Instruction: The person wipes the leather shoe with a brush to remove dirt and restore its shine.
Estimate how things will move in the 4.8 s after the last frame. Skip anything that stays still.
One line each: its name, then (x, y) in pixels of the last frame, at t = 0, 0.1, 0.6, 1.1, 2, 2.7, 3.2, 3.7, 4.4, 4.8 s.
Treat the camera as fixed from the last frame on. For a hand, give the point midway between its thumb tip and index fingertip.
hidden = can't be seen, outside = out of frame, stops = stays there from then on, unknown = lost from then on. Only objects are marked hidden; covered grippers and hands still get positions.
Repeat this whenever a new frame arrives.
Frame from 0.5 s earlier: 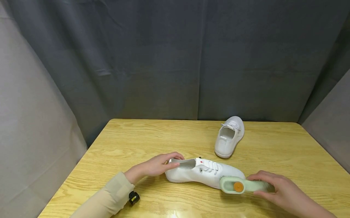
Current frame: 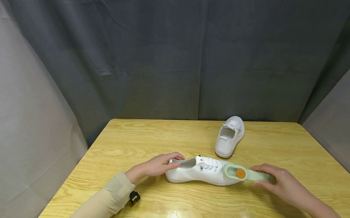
pale green shoe brush: (248, 174) (252, 169) (249, 182) (272, 177) (267, 170) (241, 164) (257, 162) (256, 169) (251, 157) (251, 157)
right hand: (255, 175) (258, 170) (256, 180) (277, 177) (272, 171) (248, 165) (263, 163) (264, 171) (258, 160) (258, 160)

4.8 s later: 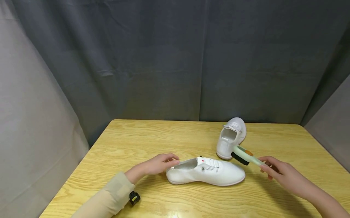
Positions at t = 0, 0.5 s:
left hand: (184, 159) (188, 171)

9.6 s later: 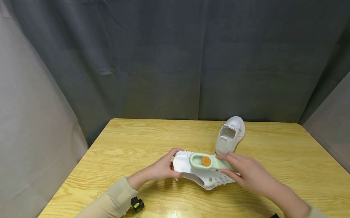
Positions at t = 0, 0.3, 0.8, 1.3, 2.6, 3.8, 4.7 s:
white leather shoe: (212, 174) (211, 165) (212, 170) stops
pale green shoe brush: (213, 162) (208, 177) (222, 154) (213, 181) (227, 162) (236, 162) (233, 157)
right hand: (221, 163) (217, 176) (230, 157) (222, 178) (236, 164) (244, 165) (242, 161)

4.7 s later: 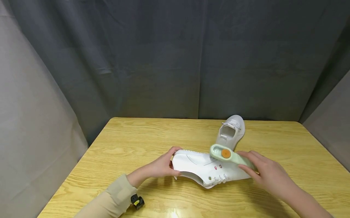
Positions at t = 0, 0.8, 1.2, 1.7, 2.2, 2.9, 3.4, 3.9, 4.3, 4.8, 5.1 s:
pale green shoe brush: (232, 156) (244, 167) (253, 163) (240, 181) (265, 163) (248, 180) (269, 167) (258, 177) (284, 174) (243, 171) (252, 159)
right hand: (241, 160) (252, 169) (260, 166) (248, 180) (270, 166) (255, 179) (275, 168) (265, 177) (290, 175) (252, 170) (259, 160)

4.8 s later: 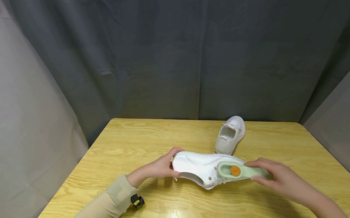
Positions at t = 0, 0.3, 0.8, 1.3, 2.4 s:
pale green shoe brush: (243, 171) (252, 160) (256, 153) stops
right hand: (252, 171) (259, 161) (262, 155) stops

